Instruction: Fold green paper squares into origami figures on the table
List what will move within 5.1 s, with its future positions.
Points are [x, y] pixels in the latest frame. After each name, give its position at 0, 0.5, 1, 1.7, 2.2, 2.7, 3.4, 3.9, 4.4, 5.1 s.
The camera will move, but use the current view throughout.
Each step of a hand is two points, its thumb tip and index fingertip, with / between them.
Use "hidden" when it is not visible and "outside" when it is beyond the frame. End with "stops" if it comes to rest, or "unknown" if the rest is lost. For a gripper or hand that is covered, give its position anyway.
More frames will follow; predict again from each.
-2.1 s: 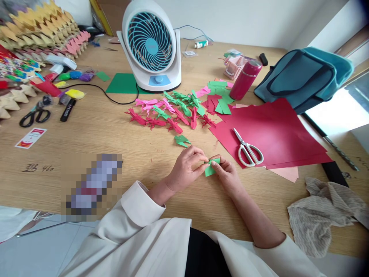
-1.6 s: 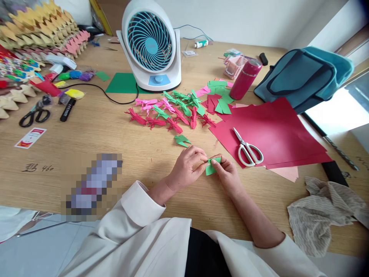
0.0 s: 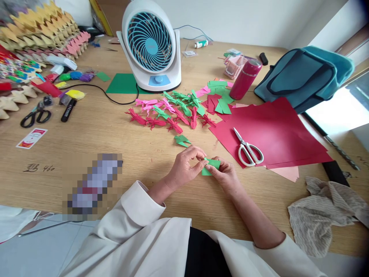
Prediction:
left hand: [207, 160]/[203, 163] [208, 161]/[205, 163] [204, 162]/[203, 165] [206, 161]/[202, 164] [205, 160]/[203, 163] [205, 159]/[203, 161] [205, 161]/[204, 163] [204, 160]/[202, 158] [203, 161]/[208, 153] [209, 164]/[207, 166]

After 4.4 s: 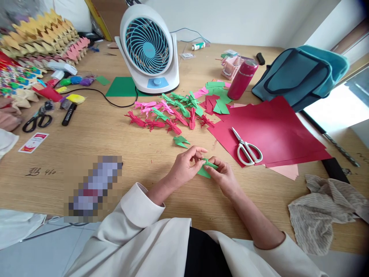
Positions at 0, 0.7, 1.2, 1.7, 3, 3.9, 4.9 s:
left hand: [202, 161]/[207, 153] [208, 164]/[206, 166] [209, 167]/[210, 167] [208, 163]/[207, 165] [210, 163]/[203, 165] [206, 162]/[202, 165] [208, 161]/[199, 165]

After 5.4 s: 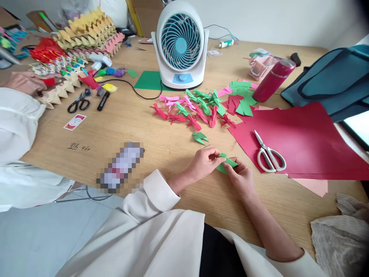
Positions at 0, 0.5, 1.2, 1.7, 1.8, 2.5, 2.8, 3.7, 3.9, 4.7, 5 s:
green folded paper piece: [225, 162] [225, 162] [228, 157] [227, 160] [227, 160] [226, 159] [227, 160] [219, 164] stops
left hand: [225, 159]/[220, 161] [228, 160]/[216, 163] [225, 158]/[224, 152] [218, 156]/[222, 159] [217, 157]/[221, 160] [216, 157]/[220, 159] [217, 160]/[221, 161] [212, 162]/[215, 164] [212, 165]/[214, 166] [213, 169]/[212, 169] [213, 167]/[211, 167]
right hand: [223, 163]/[224, 165] [223, 164]/[224, 167] [231, 162]/[230, 164] [234, 165]/[233, 166] [234, 166]/[233, 166] [232, 166]/[231, 166] [231, 166]/[230, 165] [223, 170]/[220, 167] [220, 171]/[218, 169] [219, 172]/[218, 172] [219, 171]/[217, 169]

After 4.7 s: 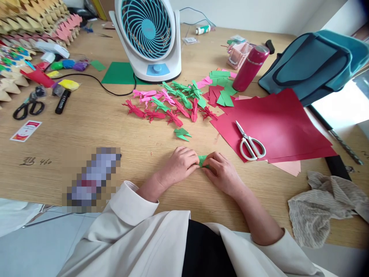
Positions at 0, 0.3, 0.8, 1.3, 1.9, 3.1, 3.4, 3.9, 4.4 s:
left hand: [198, 166]/[197, 166] [198, 163]/[196, 164] [197, 161]/[197, 163] [196, 166]/[199, 167] [193, 174]/[200, 169] [193, 172]/[199, 167] [193, 172]/[199, 168] stops
right hand: [204, 168]/[203, 168] [204, 167]/[201, 165] [207, 167]/[200, 167] [207, 165]/[200, 166] [209, 166]/[200, 167] [213, 173]/[207, 177] [214, 173]/[208, 177] [217, 172]/[206, 175] [213, 172]/[202, 170]

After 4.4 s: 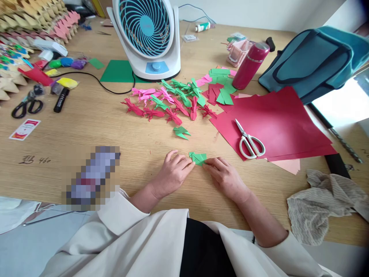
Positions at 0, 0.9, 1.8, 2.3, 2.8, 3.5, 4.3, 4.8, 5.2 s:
green folded paper piece: [198, 158] [198, 161] [210, 160] [212, 164] [211, 165] [213, 162] [212, 164] stops
left hand: [189, 168]/[195, 165] [198, 170]/[194, 160] [205, 167]/[203, 159] [207, 165]/[206, 166] [207, 163]/[203, 168] [207, 166]/[204, 169] [206, 166]/[203, 168] [206, 164]/[202, 169] [205, 162]/[202, 166]
right hand: [212, 170]/[201, 168] [206, 167]/[203, 161] [209, 164]/[213, 153] [209, 166]/[213, 166] [207, 168]/[211, 168] [212, 162]/[215, 164] [211, 163]/[214, 165] [211, 163]/[214, 166] [212, 162]/[213, 163]

